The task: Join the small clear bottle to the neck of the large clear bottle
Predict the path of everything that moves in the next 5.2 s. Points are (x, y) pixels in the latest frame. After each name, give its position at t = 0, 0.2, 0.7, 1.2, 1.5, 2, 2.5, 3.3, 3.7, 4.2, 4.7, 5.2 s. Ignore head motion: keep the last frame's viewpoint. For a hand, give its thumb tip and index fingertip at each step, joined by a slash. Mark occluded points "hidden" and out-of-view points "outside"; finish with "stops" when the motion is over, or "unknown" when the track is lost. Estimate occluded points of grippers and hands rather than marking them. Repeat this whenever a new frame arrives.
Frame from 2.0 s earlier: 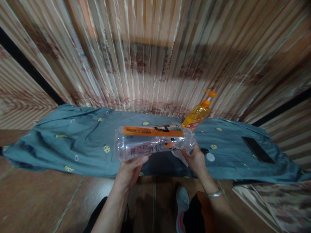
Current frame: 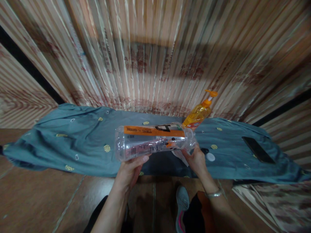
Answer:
left hand: (149, 156)/(145, 146) (149, 155)/(146, 146) (149, 155)/(145, 146) (149, 154)/(144, 144) (150, 155)/(145, 143) (150, 156)/(145, 144) (151, 157)/(146, 147) (152, 157)/(146, 141) (152, 156)/(146, 141) stops

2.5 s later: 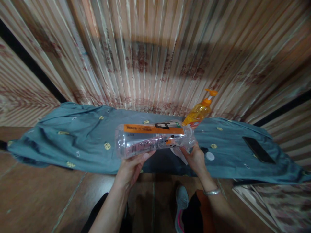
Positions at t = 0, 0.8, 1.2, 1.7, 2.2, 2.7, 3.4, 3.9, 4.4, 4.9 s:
left hand: (150, 154)/(145, 144) (150, 153)/(145, 138) (150, 153)/(145, 138) (150, 153)/(145, 137) (150, 153)/(144, 136) (150, 153)/(144, 136) (150, 153)/(143, 136) (150, 152)/(146, 140) stops

